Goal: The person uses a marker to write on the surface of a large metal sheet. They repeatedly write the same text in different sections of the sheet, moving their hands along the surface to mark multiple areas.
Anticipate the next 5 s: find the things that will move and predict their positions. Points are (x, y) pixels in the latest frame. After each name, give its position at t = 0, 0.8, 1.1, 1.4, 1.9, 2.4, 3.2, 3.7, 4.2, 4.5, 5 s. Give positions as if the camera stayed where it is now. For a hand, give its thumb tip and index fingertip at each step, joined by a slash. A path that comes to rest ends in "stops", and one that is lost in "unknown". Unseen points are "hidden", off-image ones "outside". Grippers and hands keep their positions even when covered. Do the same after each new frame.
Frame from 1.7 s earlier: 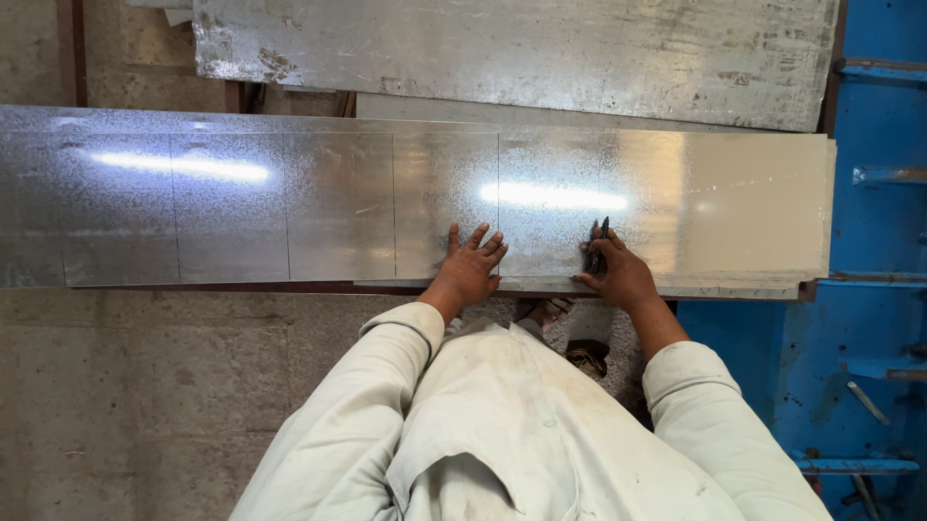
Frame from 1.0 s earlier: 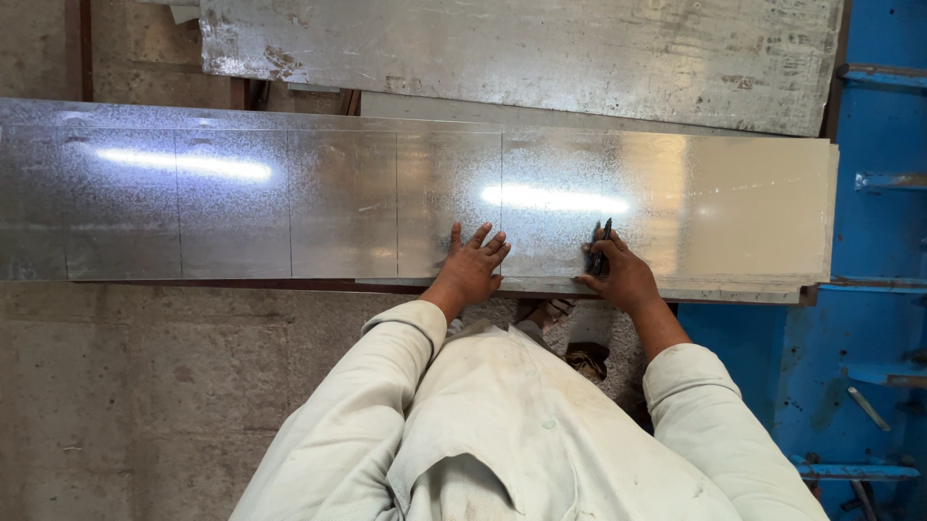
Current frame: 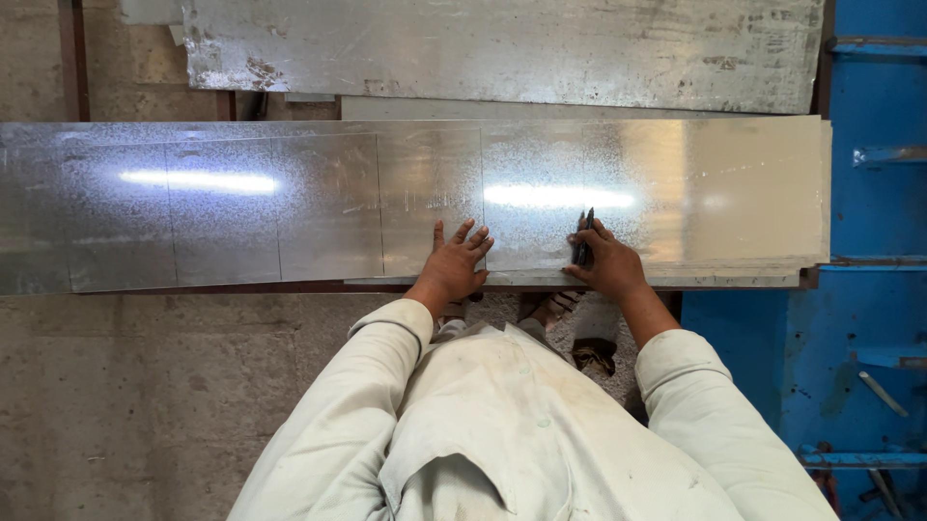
black marker: (589, 234) (588, 232) (591, 232) (593, 231) (594, 231) (596, 214) (547, 175) (532, 141) (527, 143) (527, 188) (536, 281)
small rectangular metal template: (535, 198) (533, 195) (535, 195) (537, 193) (538, 195) (512, 199) (474, 206) (459, 207) (459, 206) stops
left hand: (483, 275)/(491, 237) (485, 272)/(489, 237) (488, 270)/(493, 234) (488, 268)/(494, 233) (488, 269)/(494, 232) (475, 255)/(501, 231) (430, 262)/(452, 241) (428, 259)/(450, 243) (432, 256)/(451, 242) (434, 256)/(450, 240) (438, 268)/(453, 238)
right hand: (567, 271)/(576, 238) (566, 270)/(579, 237) (567, 269)/(581, 237) (568, 267)/(586, 236) (569, 269)/(586, 235) (565, 237)/(584, 217) (548, 170)/(542, 165) (530, 134)/(523, 134) (520, 142)/(518, 139) (519, 187)/(519, 186) (526, 283)/(527, 278)

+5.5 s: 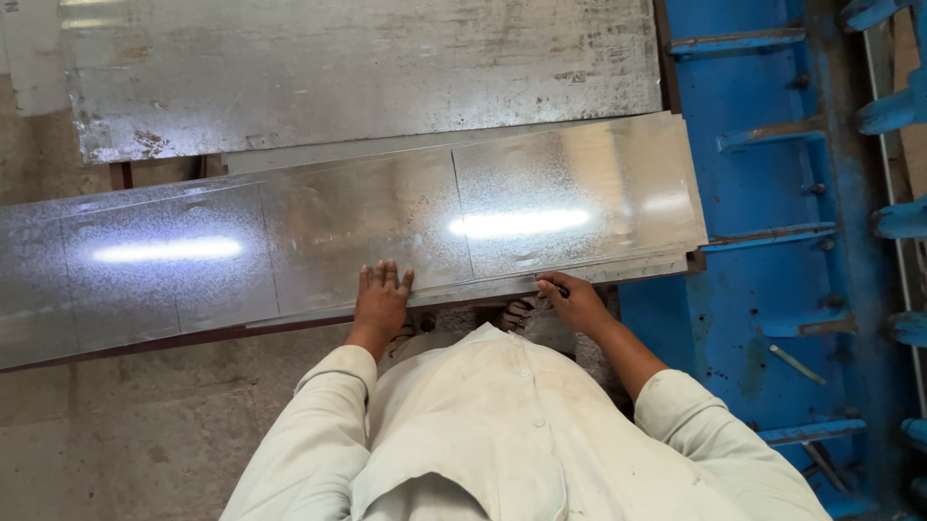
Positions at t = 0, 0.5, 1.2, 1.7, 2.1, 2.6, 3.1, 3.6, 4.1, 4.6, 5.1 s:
black marker: (555, 287) (562, 279) (520, 232) (513, 238) (515, 239) (514, 236) (515, 235) (516, 234) (624, 208) (641, 200) (654, 215)
small rectangular metal template: (411, 220) (426, 216) (453, 208) (451, 200) (451, 199) (452, 199) (452, 197) (453, 198) (426, 211) (425, 204) (439, 209)
long metal sheet with marked lines: (311, 243) (311, 243) (311, 243) (311, 243) (311, 243) (311, 243) (311, 243) (311, 243) (311, 243) (249, 232) (228, 237)
left hand: (399, 292)/(411, 266) (432, 283)/(440, 266) (441, 278)/(460, 266) (426, 281)/(406, 224) (427, 281)/(406, 226) (429, 282)/(408, 227) (431, 281)/(410, 226) (426, 283)/(409, 227) (415, 292)/(393, 235) (410, 292)/(388, 236) (405, 294)/(388, 237)
right hand: (539, 285)/(537, 280) (549, 278)/(547, 269) (502, 266)/(509, 237) (500, 269)/(502, 242) (518, 266)/(504, 244) (519, 262)/(505, 239) (518, 260)/(505, 240) (523, 260)/(508, 237) (608, 207)/(625, 201) (629, 200)/(646, 192) (637, 213)/(657, 208)

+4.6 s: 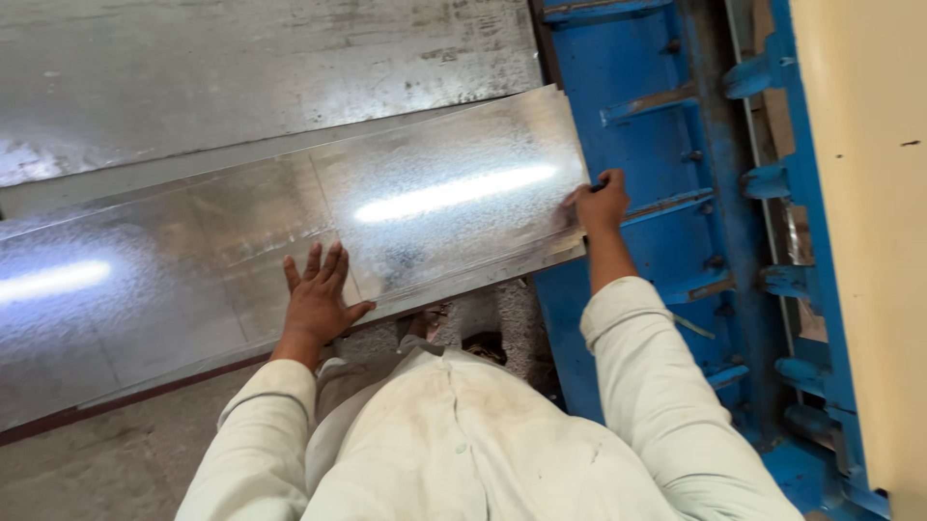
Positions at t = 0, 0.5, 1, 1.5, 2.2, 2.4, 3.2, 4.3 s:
black marker: (597, 187) (610, 200) (571, 211) (470, 252) stops
small rectangular metal template: (380, 210) (396, 214) stops
long metal sheet with marked lines: (188, 272) (178, 268) (161, 274) (177, 276) stops
left hand: (375, 306)/(343, 248) (369, 309)/(343, 250) (370, 311)/(345, 252) (374, 305)/(359, 256) stops
right hand: (585, 187)/(601, 179) (593, 199)/(613, 193) (556, 199)/(571, 192) (454, 281)/(463, 258) (461, 273)/(460, 259) stops

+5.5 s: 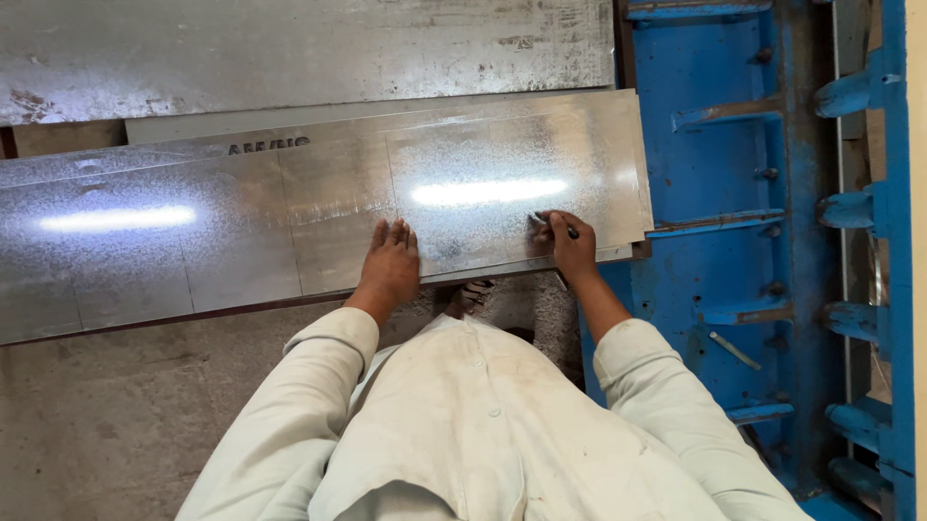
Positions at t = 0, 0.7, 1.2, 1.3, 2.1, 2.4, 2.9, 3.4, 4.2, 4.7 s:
black marker: (558, 226) (525, 139) (522, 143) (525, 157) (546, 304) (591, 305) (608, 250) (576, 220) (541, 218) (541, 217)
small rectangular metal template: (452, 200) (459, 203) (459, 203) (458, 202) (466, 205) (484, 206) (479, 196) (499, 181) (484, 181) (483, 182)
left hand: (408, 268)/(410, 228) (422, 269)/(417, 237) (421, 269)/(419, 236) (420, 271)/(419, 236) (429, 273)/(428, 236) (452, 265)/(452, 234) (461, 271)/(470, 248) (461, 250)/(472, 233) (445, 266)/(439, 218) (446, 264)/(440, 223)
right hand: (554, 216)/(542, 216) (519, 136)/(518, 133) (514, 143)/(513, 139) (516, 157)/(516, 152) (539, 308)/(539, 295) (575, 306)/(577, 293) (591, 259)/(591, 245) (558, 254)/(565, 221) (531, 253)/(531, 220) (530, 249)/(529, 221)

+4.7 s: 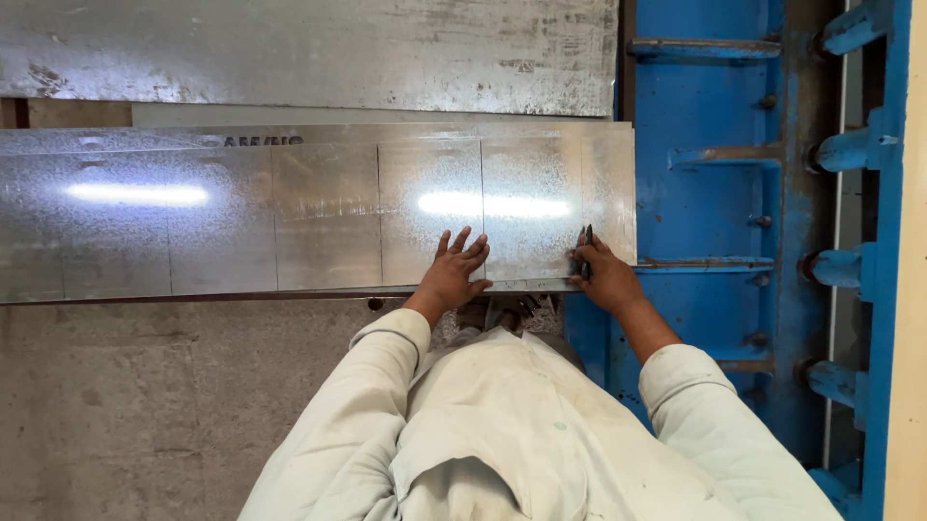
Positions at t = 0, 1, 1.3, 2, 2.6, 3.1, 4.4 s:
black marker: (587, 249) (585, 251) (587, 250) (586, 246) (587, 244) (593, 247) (597, 145)
left hand: (488, 285)/(486, 245) (488, 282)/(487, 246) (489, 281)/(488, 244) (492, 282)/(487, 245) (496, 279)/(491, 241) (520, 261)/(545, 224) (506, 258)/(528, 226)
right hand: (572, 279)/(575, 252) (569, 279)/(577, 256) (571, 278)/(578, 256) (574, 273)/(577, 253) (578, 269)/(578, 250) (579, 275)/(583, 253) (589, 144)/(588, 134)

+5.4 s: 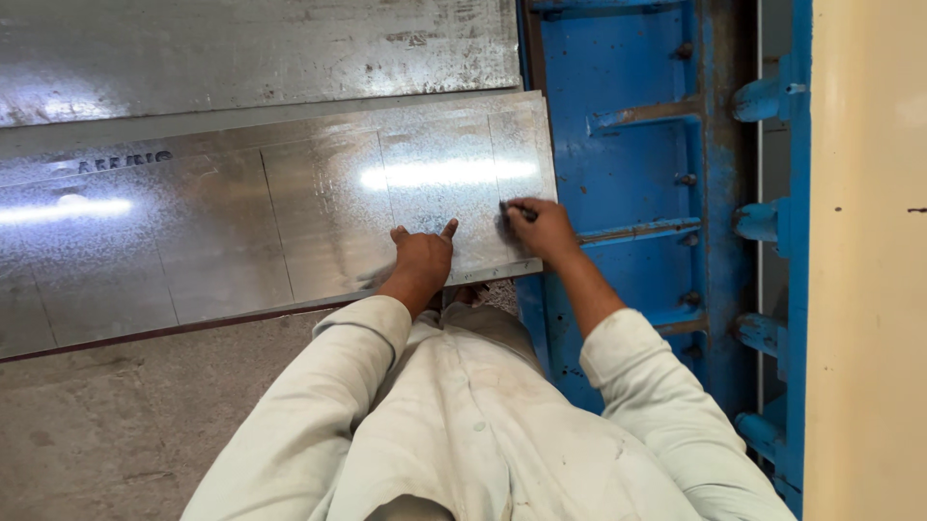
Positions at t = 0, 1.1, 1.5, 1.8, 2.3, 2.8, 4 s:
black marker: (520, 210) (540, 267) (539, 265) (538, 264) (548, 260) (547, 262) (555, 259)
right hand: (509, 212)/(509, 204) (533, 268)/(531, 254) (532, 266)/(531, 253) (531, 264)/(529, 251) (539, 258)/(538, 248) stops

